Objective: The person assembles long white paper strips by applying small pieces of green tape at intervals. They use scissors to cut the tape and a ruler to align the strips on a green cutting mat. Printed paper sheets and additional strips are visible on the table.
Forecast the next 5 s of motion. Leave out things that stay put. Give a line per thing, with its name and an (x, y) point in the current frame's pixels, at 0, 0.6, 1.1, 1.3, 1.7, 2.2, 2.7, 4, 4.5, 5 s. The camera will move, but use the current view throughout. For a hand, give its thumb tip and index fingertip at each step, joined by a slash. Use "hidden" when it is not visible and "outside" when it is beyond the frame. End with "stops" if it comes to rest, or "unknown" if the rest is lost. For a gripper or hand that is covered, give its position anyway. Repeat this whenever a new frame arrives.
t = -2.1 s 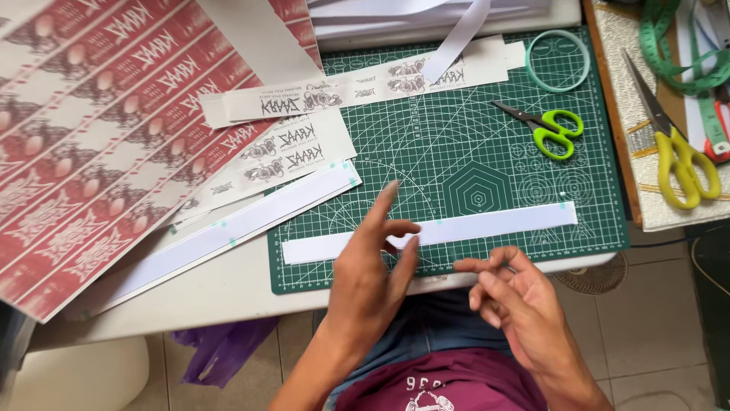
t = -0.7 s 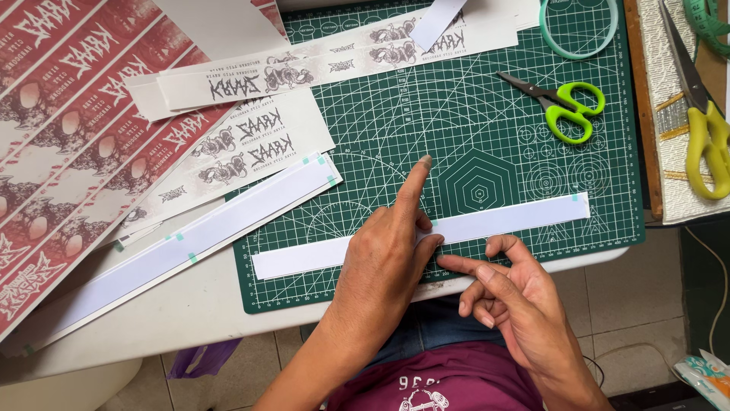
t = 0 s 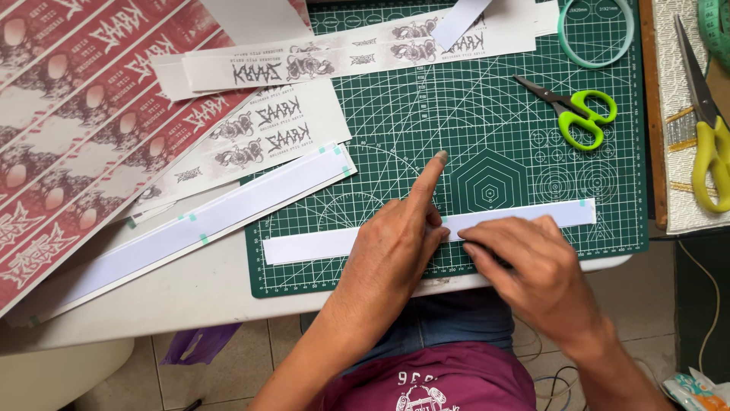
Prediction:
left hand: (439, 232)/(435, 151) (395, 210)/(394, 132) (398, 209)/(395, 131) (398, 208)/(395, 130) (400, 210)/(397, 132) (412, 239)/(406, 152) (350, 356)/(292, 317) (275, 328)/(232, 259) (274, 353)/(243, 265) (282, 344)/(242, 264)
right hand: (466, 250)/(464, 232) (416, 228)/(424, 218) (413, 226)/(435, 225) (415, 228)/(432, 225) (416, 227)/(431, 223) (440, 247)/(448, 238) (383, 296)/(376, 259) (186, 228)/(180, 199) (181, 224)/(180, 200) (179, 228)/(176, 201)

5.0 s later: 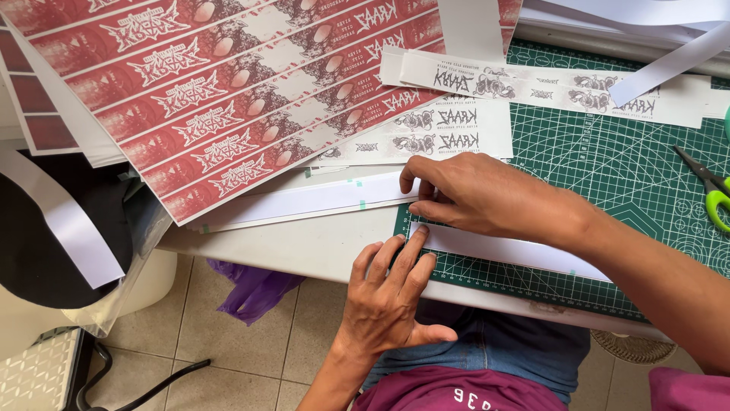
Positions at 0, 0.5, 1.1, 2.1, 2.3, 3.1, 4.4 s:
left hand: (460, 335)/(427, 255) (461, 338)/(426, 256) (461, 337)/(423, 258) (463, 340)/(424, 257) (464, 344)/(426, 263) outside/(512, 320) outside
right hand: (412, 210)/(407, 187) (429, 224)/(436, 206) (420, 222)/(425, 197) (423, 224)/(438, 198) (464, 230)/(468, 203) (567, 359)/(560, 333) outside

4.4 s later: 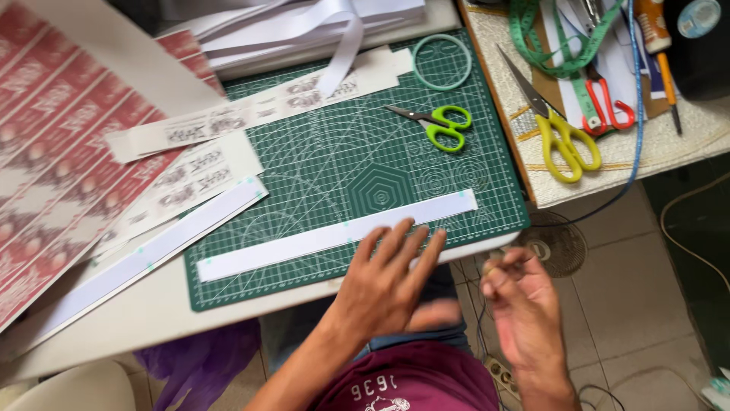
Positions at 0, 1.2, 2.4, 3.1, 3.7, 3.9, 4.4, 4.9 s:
left hand: (454, 300)/(437, 232) (453, 191)/(455, 183) (451, 195)/(459, 180) (453, 190)/(458, 182) stops
right hand: (496, 274)/(507, 257) (506, 229)/(506, 216) (520, 232)/(512, 217) (491, 208)/(478, 188) (490, 210)/(476, 190) (489, 210)/(476, 190) (490, 208)/(476, 190) (498, 207)/(482, 186)

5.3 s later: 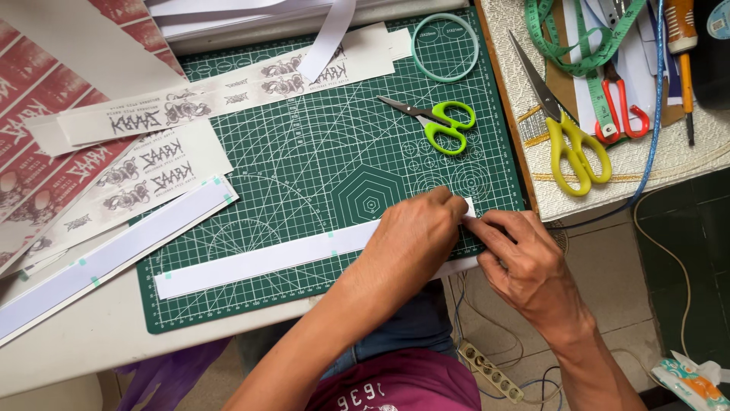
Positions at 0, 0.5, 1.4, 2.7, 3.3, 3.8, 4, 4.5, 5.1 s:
green tape roll: (445, 48) (445, 48) (445, 48) (393, 286) (374, 333) (334, 351) (330, 356) (335, 349) (408, 280)
left hand: (447, 229)/(454, 217) (370, 356)/(352, 340) (316, 244)/(312, 228) (401, 342)/(403, 349) (390, 401)/(387, 405) (377, 410)/outside (372, 403)/outside (366, 405)/outside outside
right hand: (485, 248)/(469, 220) (492, 247)/(474, 221) (475, 191)/(474, 172) (472, 299)/(436, 257) (433, 362)/(410, 300) (387, 379)/(390, 331) (389, 389)/(388, 350) (397, 365)/(393, 346) (444, 318)/(444, 296)

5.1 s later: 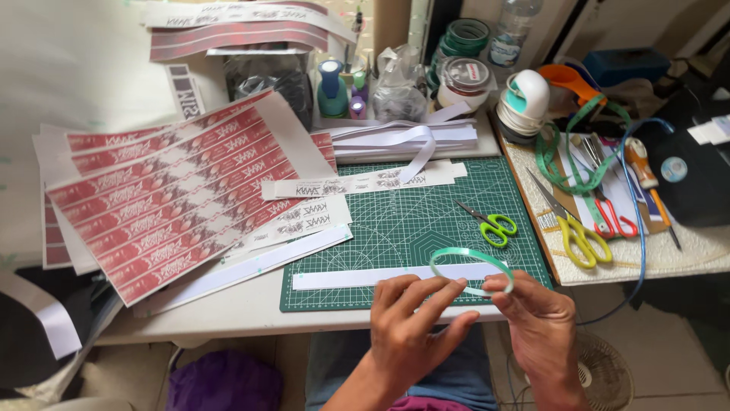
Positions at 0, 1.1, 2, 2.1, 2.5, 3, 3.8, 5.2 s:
green tape roll: (471, 272) (440, 290) (435, 294) (435, 295) (451, 282) (451, 300) (437, 283) (439, 292)
left hand: (469, 312)/(458, 281) (461, 317)/(470, 305) (450, 316)/(458, 294) (451, 317)/(457, 297) (469, 327)/(458, 298) (413, 296)/(413, 277) (447, 326)/(458, 306) (438, 327)/(456, 305)
right hand: (496, 298)/(495, 280) (467, 321)/(470, 291) (466, 317)/(466, 300) (465, 320)/(466, 300) (475, 307)/(482, 292) (469, 319)/(478, 290) (460, 314)/(461, 286) (475, 312)/(465, 306)

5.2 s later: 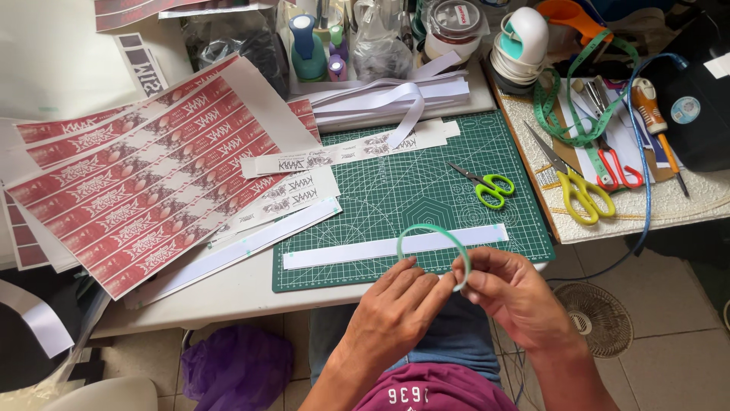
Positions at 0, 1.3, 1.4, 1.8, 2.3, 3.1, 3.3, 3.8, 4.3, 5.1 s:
green tape roll: (433, 258) (462, 261) (453, 263) (438, 298) (441, 296) (448, 292) (453, 297) (456, 298) (452, 299) (436, 285)
left hand: (433, 294)/(450, 271) (414, 265)/(435, 263) (403, 266)/(425, 265) (409, 285)/(422, 295) (409, 284)/(426, 296) (415, 284)/(424, 301) (418, 298)/(432, 305) (426, 305)/(439, 312) (417, 309)/(435, 311) (401, 284)/(425, 264)
right hand: (471, 276)/(461, 270) (509, 276)/(499, 283) (496, 279)/(490, 286) (467, 308)/(455, 299) (467, 309)/(461, 292) (461, 306)/(454, 286) (471, 304)/(464, 287) (475, 297)/(467, 279) (474, 302)/(466, 283) (459, 315)/(459, 300)

